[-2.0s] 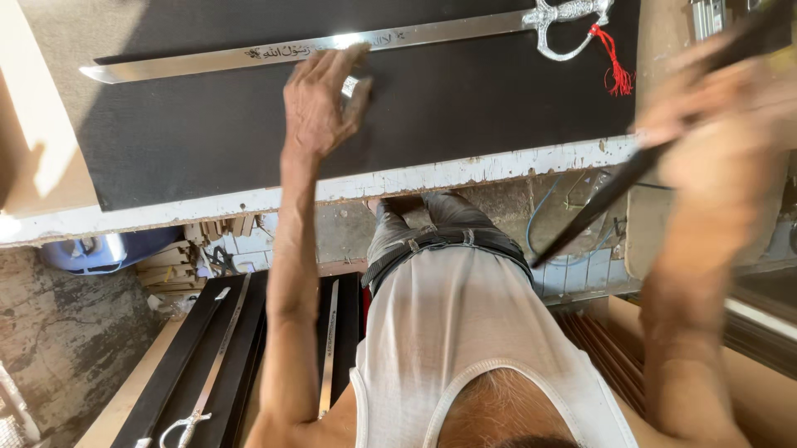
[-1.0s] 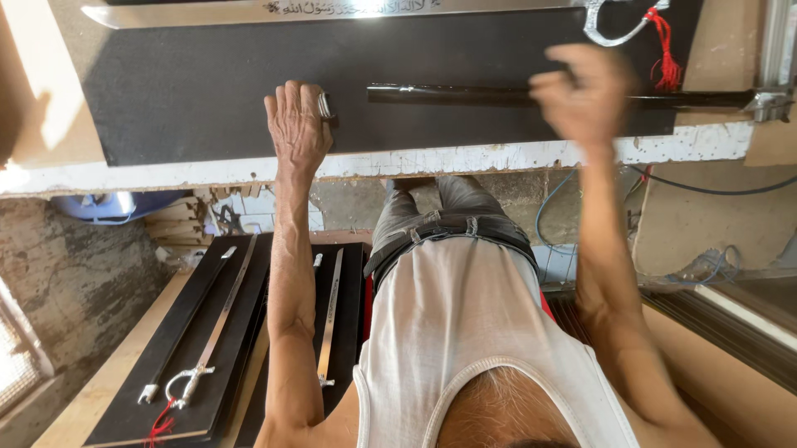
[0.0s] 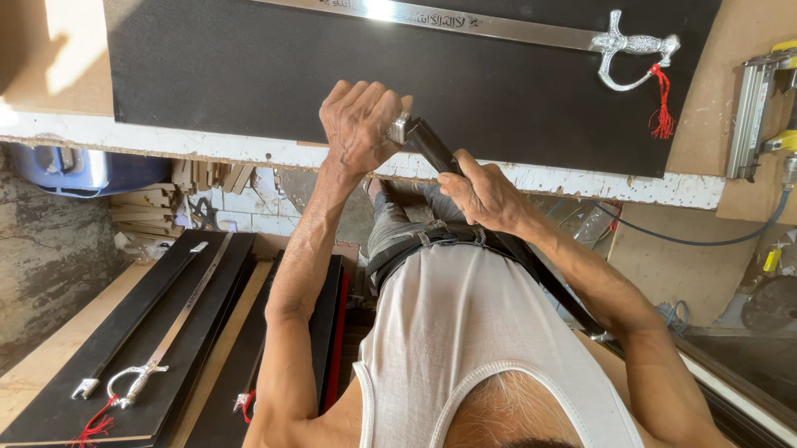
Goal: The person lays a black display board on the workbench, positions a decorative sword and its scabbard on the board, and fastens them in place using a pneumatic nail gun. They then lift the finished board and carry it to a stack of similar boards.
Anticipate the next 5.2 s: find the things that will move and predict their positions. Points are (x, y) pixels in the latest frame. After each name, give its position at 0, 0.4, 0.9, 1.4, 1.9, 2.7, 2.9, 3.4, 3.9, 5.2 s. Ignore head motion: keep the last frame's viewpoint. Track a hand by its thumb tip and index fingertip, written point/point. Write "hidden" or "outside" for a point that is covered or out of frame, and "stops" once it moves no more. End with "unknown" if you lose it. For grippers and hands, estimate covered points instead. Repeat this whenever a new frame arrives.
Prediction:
black scabbard: (511, 236) (517, 251) (533, 211) (421, 131) (395, 126) (398, 147) (386, 145) (380, 143) (401, 150) (411, 102)
silver scabbard tip cap: (395, 126) (377, 128) (364, 112) (204, 119) (134, 92) (152, 110) (144, 105) (122, 92) (170, 119) (200, 58)
left hand: (413, 99)/(384, 121) (417, 122)/(399, 133) (418, 126)/(412, 132) (212, 98)/(210, 125) (234, 93)/(214, 114) (191, 105)/(177, 128) (193, 94)/(183, 114) (192, 92)/(167, 116) (216, 112)/(200, 135) (295, 97)/(280, 67)
right hand: (445, 181)/(454, 180) (445, 203)/(454, 193) (437, 169)/(445, 176) (585, 119)/(615, 141) (567, 152)/(577, 146) (616, 155)/(631, 171) (590, 153)/(595, 171) (594, 154)/(590, 161) (628, 167)/(630, 178) (593, 137)/(610, 109)

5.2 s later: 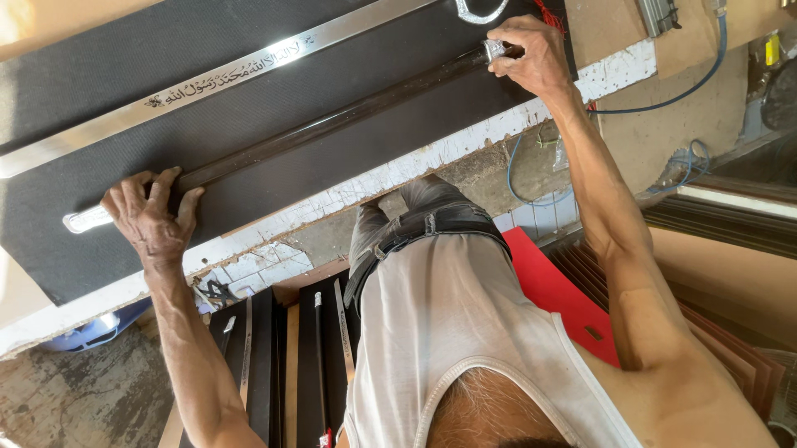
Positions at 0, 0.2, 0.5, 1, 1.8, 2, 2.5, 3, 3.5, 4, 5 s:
black scabbard: (305, 133) (299, 135) (299, 128) (299, 131) (311, 149) (318, 148) (319, 169) (311, 140) (315, 136) (305, 141) (308, 139)
silver scabbard tip cap: (90, 219) (95, 214) (82, 216) (93, 212) (91, 219) (65, 227) (75, 262) (103, 231) (115, 221) stops
left hand: (203, 187)/(174, 169) (247, 168)/(215, 145) (280, 144)/(257, 124) (276, 150)/(255, 132) (274, 169)/(243, 163) (168, 181)/(159, 210) (152, 202)/(153, 238) (220, 190)/(168, 188) (256, 170)/(228, 155) (259, 165)/(231, 156) (263, 155)/(216, 128)
right hand: (492, 66)/(492, 33) (493, 66)/(492, 36) (494, 58)/(495, 31) (492, 62)/(493, 35) (489, 67)/(509, 69) (515, 58)/(536, 67) (508, 71)/(536, 81) (502, 70)/(504, 41) (500, 65)/(503, 31) (491, 64)/(493, 34) (564, 27)/outside

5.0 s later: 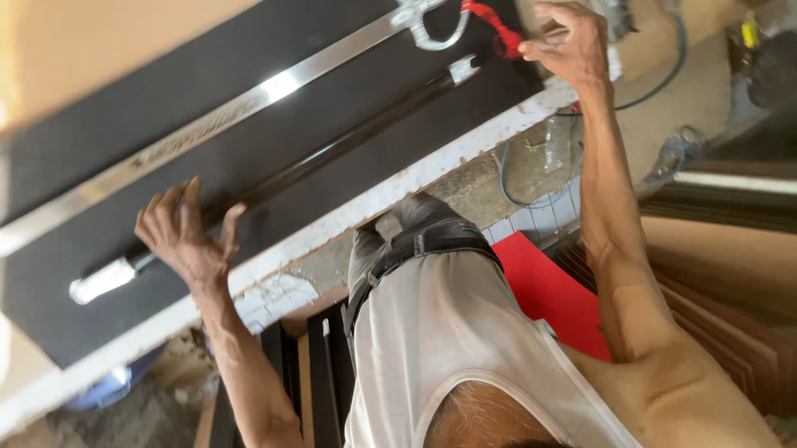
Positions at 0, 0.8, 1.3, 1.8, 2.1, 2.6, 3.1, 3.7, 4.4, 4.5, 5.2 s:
black display board: (261, 143) (272, 129) (301, 138) (269, 195) (295, 196) (300, 196) (300, 196) (300, 196) (315, 194) (319, 187) (348, 147)
silver sword with red tassel: (249, 102) (257, 108) (284, 97) (267, 142) (274, 140) (273, 138) (273, 138) (273, 138) (277, 136) (274, 137) (296, 124)
black scabbard: (286, 178) (306, 167) (330, 164) (303, 220) (322, 215) (327, 215) (327, 215) (327, 215) (322, 215) (318, 209) (321, 164)
silver scabbard tip cap: (102, 281) hidden hidden (142, 318) (153, 320) (146, 315) (146, 315) (146, 315) (123, 324) (107, 325) (3, 323)
yellow pneumatic nail gun: (615, 17) outside (577, 246) (514, 289) (516, 289) (533, 288) (498, 289) (501, 288) (540, 277) (543, 268) (446, 202)
left hand: (244, 199)/(196, 178) (242, 42)/(207, 24) (253, 72)/(215, 51) (276, 112)/(246, 79) (368, 198)/(346, 176) (363, 182)/(344, 164) (362, 184)/(344, 163) (376, 195)/(368, 165) (370, 230)/(361, 171) (367, 227)/(354, 165) (340, 223)/(339, 146)
right hand: (524, 46)/(538, 6) outside (547, 224)/(554, 219) (498, 261)/(505, 258) (486, 264)/(492, 260) (498, 265)/(498, 263) (481, 259)/(485, 256) (477, 263)/(484, 257) (510, 245)/(509, 227) (510, 237)/(505, 213) (431, 218)/(424, 190)

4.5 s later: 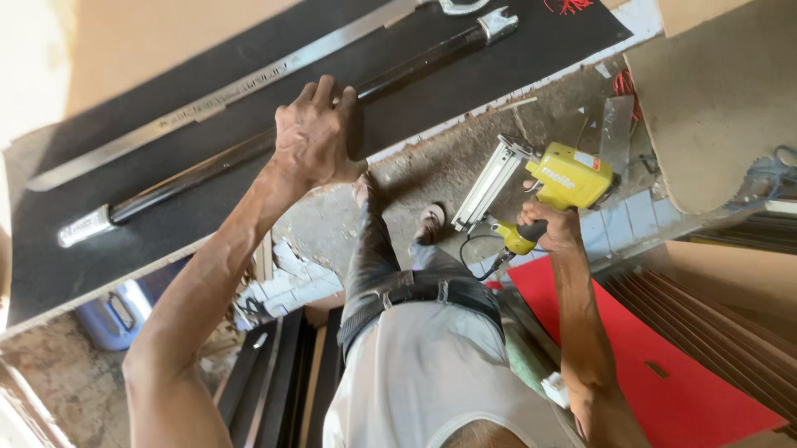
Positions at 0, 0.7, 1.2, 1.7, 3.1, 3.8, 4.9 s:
black display board: (299, 106) (316, 38) (299, 15) (293, 8) (310, 33) (296, 61) (267, 148)
silver sword with red tassel: (274, 72) (287, 45) (284, 37) (283, 36) (297, 38) (283, 43) (252, 98)
black scabbard: (296, 129) (283, 52) (269, 36) (266, 33) (284, 49) (275, 86) (297, 161)
silver scabbard tip cap: (87, 228) outside outside outside outside (11, 195) (147, 237)
yellow pneumatic nail gun: (536, 193) (426, 149) (420, 147) (406, 160) (474, 111) (516, 149) (429, 251)
left hand: (354, 165)/(342, 91) (306, 131)/(313, 50) (308, 128)/(307, 46) (310, 122)/(300, 51) (301, 134)/(314, 50) (322, 152)/(330, 69) (237, 222)/(221, 188)
right hand: (528, 207)/(524, 180) (427, 165)/(422, 134) (421, 157)/(420, 151) (405, 177)/(400, 153) (478, 133)/(475, 100) (515, 169)/(516, 141) (432, 261)/(434, 236)

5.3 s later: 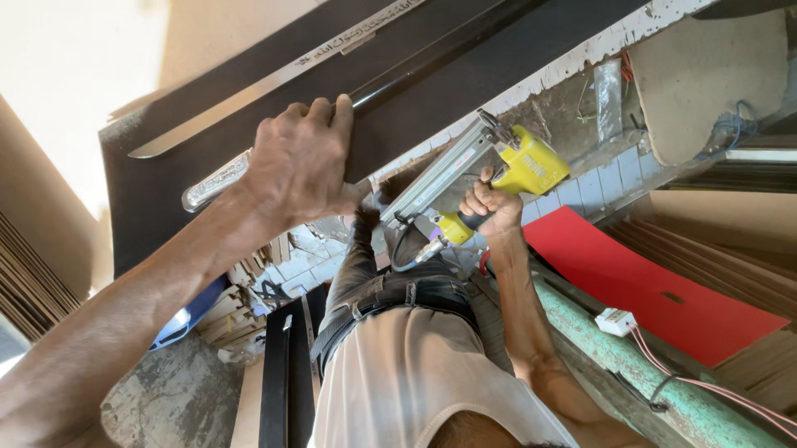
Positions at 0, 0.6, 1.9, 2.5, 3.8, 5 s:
black display board: (392, 68) (391, 26) (369, 42) (402, 22) (393, 52) (381, 68)
silver sword with red tassel: (374, 25) outside (331, 14) (357, 7) (354, 19) (371, 36)
black scabbard: (405, 75) (404, 33) (386, 40) (413, 11) (405, 55) (387, 111)
silver scabbard tip cap: (218, 183) (178, 165) (169, 166) hidden hidden hidden
yellow pneumatic nail gun: (483, 178) (442, 137) (389, 178) (336, 224) (389, 208) outside
left hand: (364, 189)/(336, 96) (343, 170)/(310, 68) (343, 145)/(309, 101) (379, 104)/(365, 92) (390, 161)/(363, 89) (387, 109)/(364, 90)
right hand: (489, 196)/(486, 172) (442, 163)/(437, 135) (409, 198)/(398, 174) (361, 230)/(346, 211) (411, 216)/(401, 191) outside

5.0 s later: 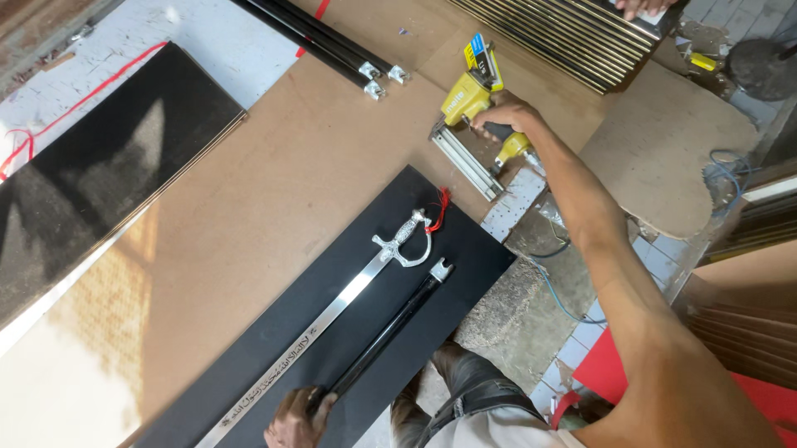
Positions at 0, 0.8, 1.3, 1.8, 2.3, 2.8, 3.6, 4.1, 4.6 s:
black display board: (318, 361) (318, 376) (318, 378) (326, 422) (395, 440) (585, 380) outside outside outside
silver sword with red tassel: (301, 343) (307, 356) (310, 349) (317, 398) (396, 446) (580, 412) outside outside outside
black scabbard: (334, 393) (343, 401) (342, 403) (358, 445) outside (610, 437) hidden hidden outside
yellow pneumatic nail gun: (476, 131) (481, 189) stops
left hand: (331, 394)/(310, 385) (295, 340)/(260, 323) (300, 336)/(263, 318) (296, 359)/(261, 383) outside (452, 418)/(437, 429) (518, 413)/(526, 408) outside outside
right hand: (468, 126)/(470, 118) (469, 255)/(466, 246) (499, 257)/(504, 240) (506, 256)/(508, 254) (703, 396)/(698, 386) outside outside outside outside

